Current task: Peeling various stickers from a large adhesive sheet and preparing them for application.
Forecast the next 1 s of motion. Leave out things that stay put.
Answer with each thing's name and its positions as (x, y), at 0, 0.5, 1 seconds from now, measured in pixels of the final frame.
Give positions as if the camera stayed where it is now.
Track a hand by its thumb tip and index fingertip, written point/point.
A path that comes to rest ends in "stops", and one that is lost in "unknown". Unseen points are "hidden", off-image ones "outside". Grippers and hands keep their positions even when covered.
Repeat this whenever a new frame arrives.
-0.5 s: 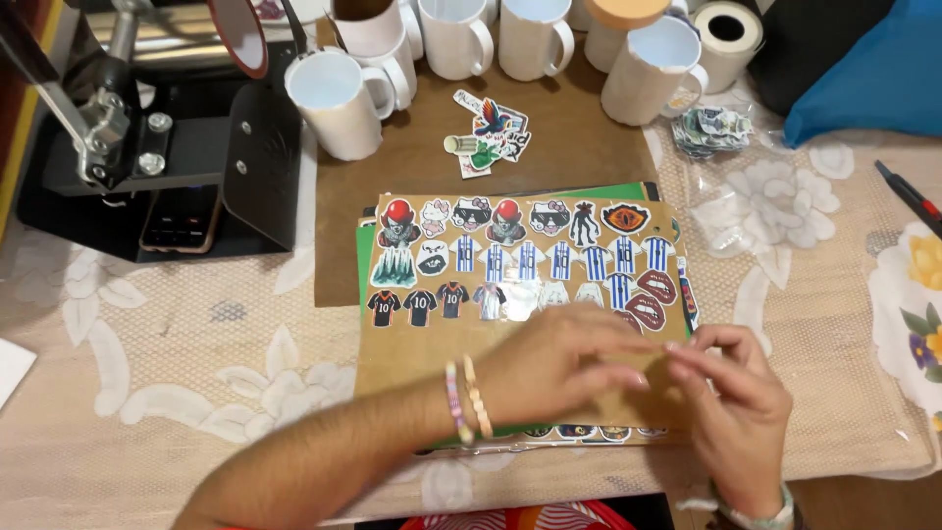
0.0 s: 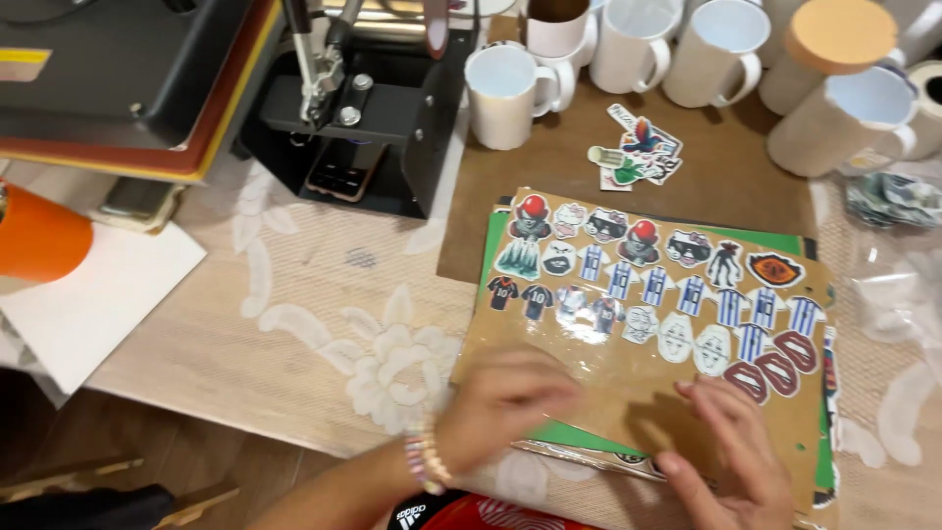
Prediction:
left hand: (563, 402)/(571, 393) (297, 264)/(297, 261) (306, 264)/(305, 251)
right hand: (669, 454)/(695, 390) (767, 426)/(790, 391) (788, 418)/(812, 389)

